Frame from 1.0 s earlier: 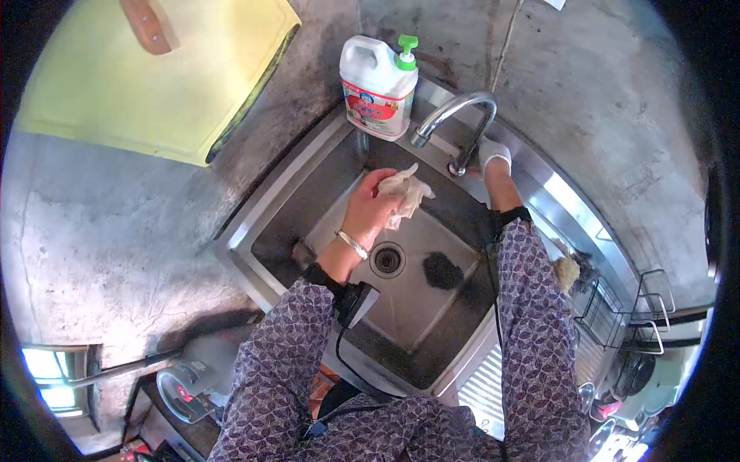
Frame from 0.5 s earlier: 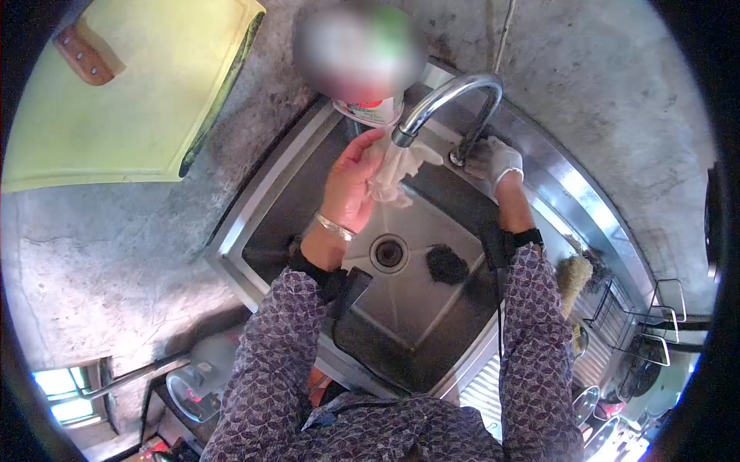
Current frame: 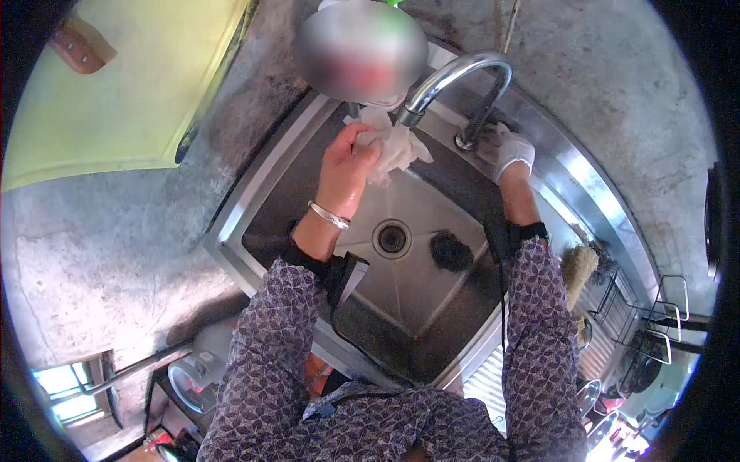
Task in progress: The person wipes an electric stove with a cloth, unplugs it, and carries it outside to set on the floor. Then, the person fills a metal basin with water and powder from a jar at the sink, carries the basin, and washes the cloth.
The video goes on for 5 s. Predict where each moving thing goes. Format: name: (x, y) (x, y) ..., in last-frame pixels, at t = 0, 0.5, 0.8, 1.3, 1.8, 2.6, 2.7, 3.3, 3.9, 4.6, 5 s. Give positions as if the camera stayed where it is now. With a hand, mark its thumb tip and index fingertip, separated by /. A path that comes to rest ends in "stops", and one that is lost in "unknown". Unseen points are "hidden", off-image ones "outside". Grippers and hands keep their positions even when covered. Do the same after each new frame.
white cloth: (391, 146) (414, 198) (417, 221) (420, 253) (421, 280) outside outside outside outside outside outside
left hand: (380, 145)/(377, 128) (405, 184)/(407, 169) (414, 225)/(428, 225) (462, 280)/(468, 269) (432, 272)/(429, 283) outside outside outside outside outside outside
right hand: (497, 135)/(494, 126) (420, 188)/(424, 157) (405, 257)/(421, 216) (448, 307)/(457, 281) (504, 438)/(522, 422) outside outside outside outside outside outside

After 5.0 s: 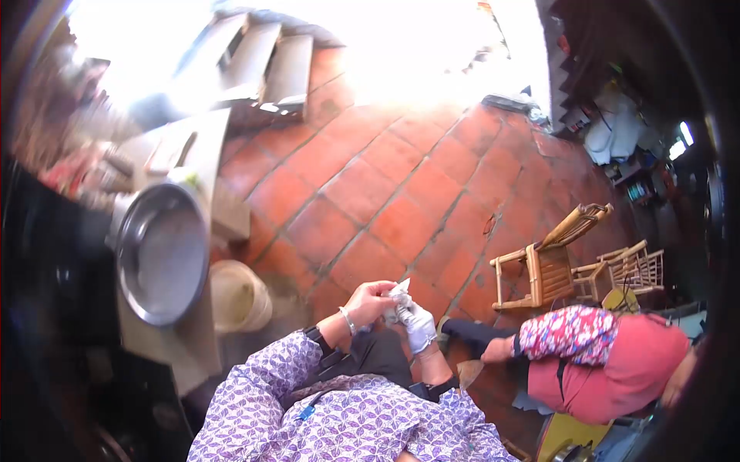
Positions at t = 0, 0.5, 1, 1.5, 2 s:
white cloth: (398, 300) (421, 128) (432, 65) (445, 38) (431, 29)
left hand: (398, 297)/(401, 287) (421, 124)/(422, 125) (429, 65)/(429, 65) (441, 38)/(440, 37) (429, 28)/(428, 28)
right hand: (398, 306)/(391, 296) (425, 131)/(420, 131) (436, 62)/(432, 64) (452, 37)/(449, 39) (450, 39)/(450, 43)

